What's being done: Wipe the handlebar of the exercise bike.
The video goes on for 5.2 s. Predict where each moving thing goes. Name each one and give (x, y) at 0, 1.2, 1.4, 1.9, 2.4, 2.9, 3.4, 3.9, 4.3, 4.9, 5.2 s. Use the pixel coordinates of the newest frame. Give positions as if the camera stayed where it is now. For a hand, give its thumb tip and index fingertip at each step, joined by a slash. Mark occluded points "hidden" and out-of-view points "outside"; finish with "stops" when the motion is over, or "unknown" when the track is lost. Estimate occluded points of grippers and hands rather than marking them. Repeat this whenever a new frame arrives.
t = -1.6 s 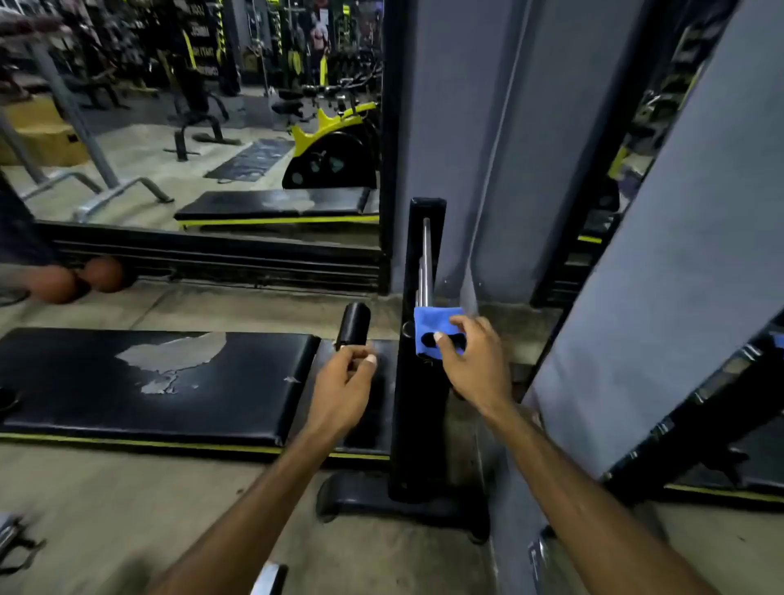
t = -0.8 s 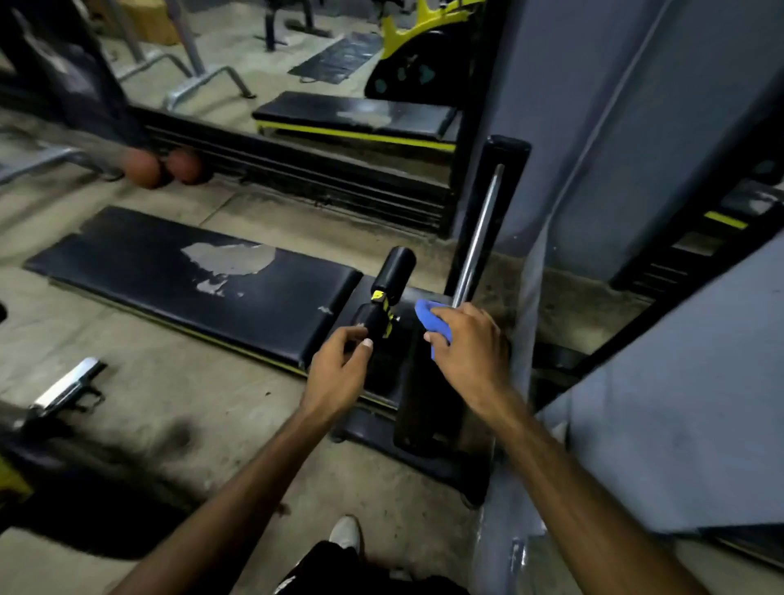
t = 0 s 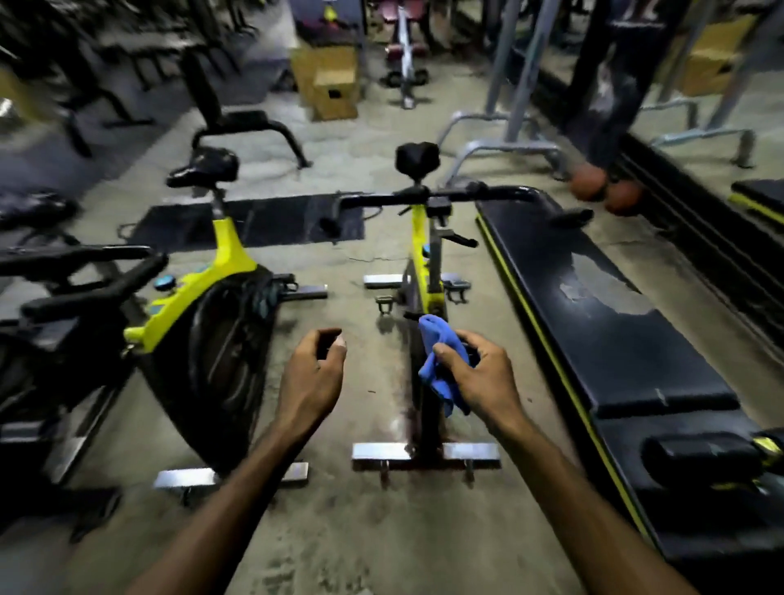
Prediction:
blue towel: (442, 358) (320, 215) (324, 219) (322, 194) (329, 219) (322, 207) (331, 193) (330, 201) (349, 197) (376, 189) (353, 196)
left hand: (341, 339)/(344, 331) (323, 227)/(322, 219) (320, 229)/(323, 219) (318, 229)/(322, 217) (318, 229)/(319, 212) (311, 221)/(318, 212) (314, 218)/(319, 213) (317, 211)/(327, 217) (321, 212)/(327, 213) (329, 218)/(331, 206) (329, 217)/(331, 205)
right hand: (438, 348)/(437, 339) (349, 220)/(317, 209) (342, 213)/(311, 210) (341, 199)/(317, 183) (354, 233)/(328, 213) (334, 206)/(311, 204) (343, 205)/(325, 191) (345, 220)/(327, 197) (366, 220)/(344, 189) (379, 218)/(390, 186) (360, 208)/(357, 192)

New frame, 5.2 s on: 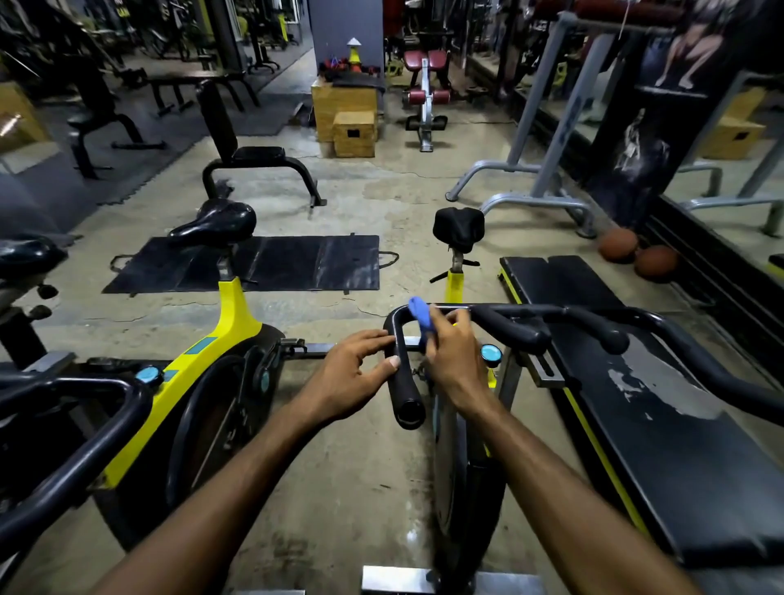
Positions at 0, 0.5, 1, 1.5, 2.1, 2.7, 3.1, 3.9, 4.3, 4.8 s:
blue towel: (421, 315) (426, 300) (443, 293) (428, 341) (419, 348) (416, 353) (420, 357) (431, 390) (436, 409) (443, 415)
left hand: (396, 359)/(395, 334) (390, 365)/(396, 347) (400, 369)/(405, 370) (414, 386)/(412, 360) (423, 395)/(421, 371) (421, 394)/(422, 370) (384, 331)/(400, 315) (387, 324)/(402, 315) (398, 326)/(403, 312) (394, 334)/(399, 320)
right hand: (431, 333)/(427, 310) (438, 317)/(424, 292) (449, 326)/(437, 301) (439, 349)/(445, 319) (423, 345)/(428, 328) (424, 363)/(412, 338) (425, 370)/(408, 336) (438, 403)/(416, 366) (430, 412)/(406, 378) (433, 405)/(413, 406)

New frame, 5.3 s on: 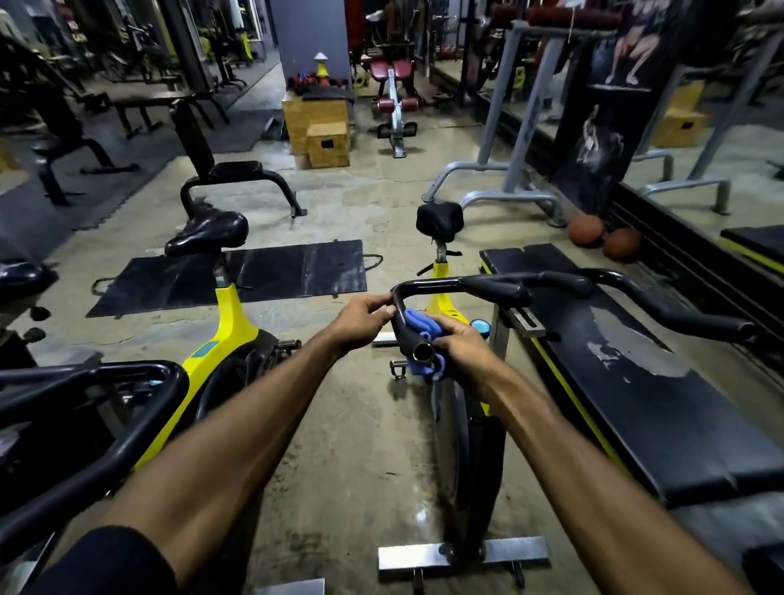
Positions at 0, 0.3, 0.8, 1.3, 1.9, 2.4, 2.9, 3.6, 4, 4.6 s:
blue towel: (424, 336) (438, 325) (436, 336) (404, 342) (444, 370) (458, 346) (414, 322) (455, 280) (485, 275) (470, 276)
left hand: (391, 311)/(405, 302) (388, 310)/(398, 298) (381, 314)/(391, 300) (393, 320)/(395, 299) (392, 321)/(392, 301) (393, 322)/(393, 300) (390, 327)/(391, 316) (397, 300)/(398, 282) (406, 289)/(412, 283) (419, 289)/(425, 284)
right hand: (433, 359)/(409, 327) (458, 325)/(420, 305) (383, 359)/(387, 353) (411, 365)/(392, 357) (451, 338)/(428, 331) (455, 362)/(441, 344) (422, 325)/(405, 321) (442, 304)/(438, 279) (459, 283)/(468, 279) (466, 273)/(468, 280)

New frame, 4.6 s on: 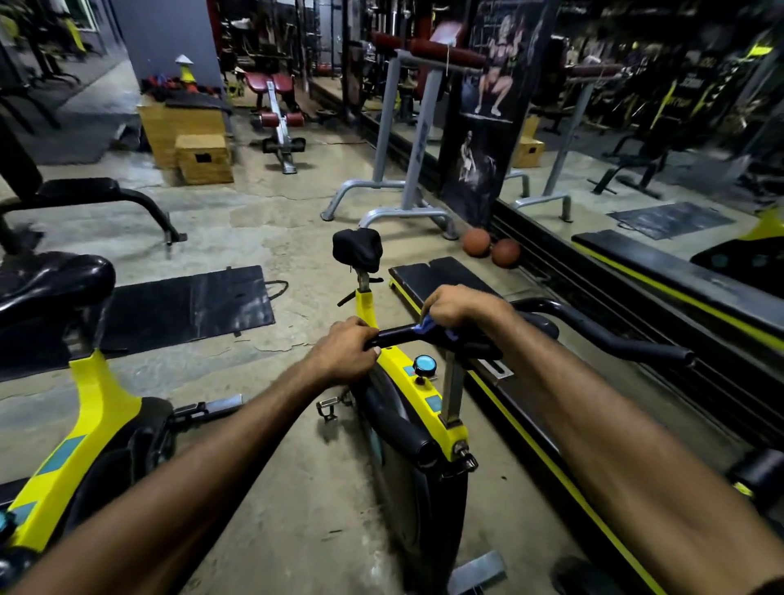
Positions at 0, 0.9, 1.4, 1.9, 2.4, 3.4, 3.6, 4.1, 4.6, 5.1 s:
blue towel: (431, 326) (431, 316) (430, 309) (437, 318) (487, 327) (446, 365) (488, 379) (500, 359) (463, 320) (458, 330)
left hand: (377, 349)/(378, 338) (371, 348)/(383, 334) (379, 342)/(387, 332) (377, 340)/(392, 333) (392, 340)/(408, 332) (379, 347)/(406, 332) (385, 344)/(407, 332) (403, 338)/(416, 328) (400, 336)/(419, 328) (404, 342)/(422, 329)
right hand: (428, 325)/(428, 331) (431, 340)/(418, 341) (432, 336)/(427, 326) (439, 359)/(434, 349) (489, 318)/(473, 316) (457, 344)/(433, 344) (484, 368)/(461, 355) (507, 368)/(502, 337) (470, 345)/(466, 307) (464, 333)/(462, 326)

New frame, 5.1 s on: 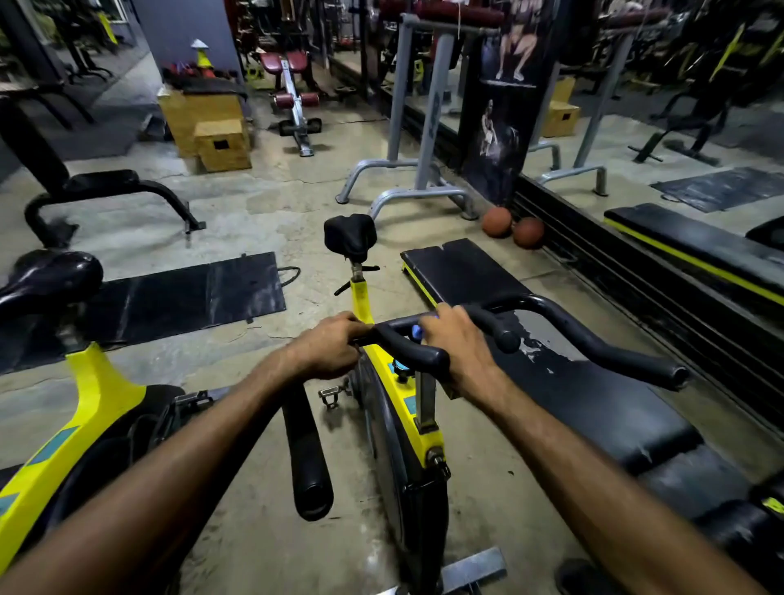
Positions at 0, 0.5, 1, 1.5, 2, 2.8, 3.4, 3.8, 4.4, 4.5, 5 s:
blue towel: (416, 334) (425, 334) (431, 330) (428, 325) (435, 336) (448, 358) (436, 379) (534, 348) (462, 304) (478, 299) (468, 302)
left hand: (349, 350)/(378, 332) (357, 337)/(370, 341) (401, 330)/(400, 344) (401, 332)/(403, 336) (402, 333)/(407, 330) (419, 338)/(421, 336) (417, 339)/(416, 345) (424, 330)/(419, 336) (415, 331)/(404, 339) (410, 329)/(402, 337) (411, 325)/(402, 329)
right hand: (422, 338)/(422, 329) (434, 337)/(429, 327) (434, 358)/(425, 342) (439, 369)/(418, 351) (440, 354)/(423, 327) (447, 394)/(436, 378) (450, 401)/(436, 389) (532, 333)/(524, 324) (469, 312)/(453, 311) (485, 305)/(469, 305) (469, 307)/(461, 310)

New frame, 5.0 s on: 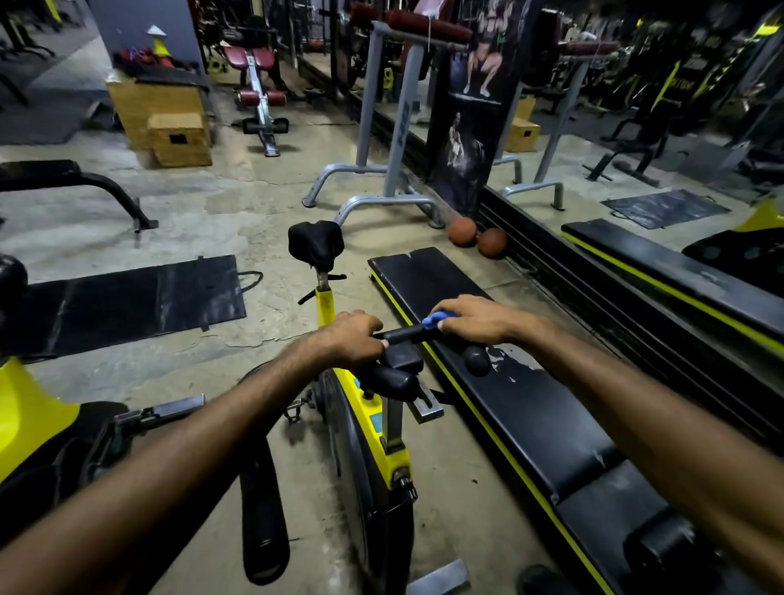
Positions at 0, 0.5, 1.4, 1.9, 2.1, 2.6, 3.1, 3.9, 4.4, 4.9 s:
blue towel: (437, 320) (438, 328) (490, 347) (470, 348) (490, 334) (465, 320) (469, 297) (470, 312) (469, 314) (478, 308)
left hand: (378, 344)/(369, 348) (378, 345)/(383, 353) (402, 346)/(414, 333) (394, 341)/(412, 333) (397, 344)/(409, 338) (406, 333)/(415, 338) (410, 335)/(421, 341) (424, 328)/(428, 330) (436, 326)/(446, 326) (424, 331)/(448, 327)
right hand: (438, 326)/(429, 328) (438, 329)/(435, 339) (475, 337)/(462, 343) (476, 369)/(452, 363) (487, 335)/(471, 332) (477, 337)/(466, 333) (482, 320)/(463, 296) (483, 325)/(474, 314) (475, 332)/(474, 312) (481, 319)/(484, 317)

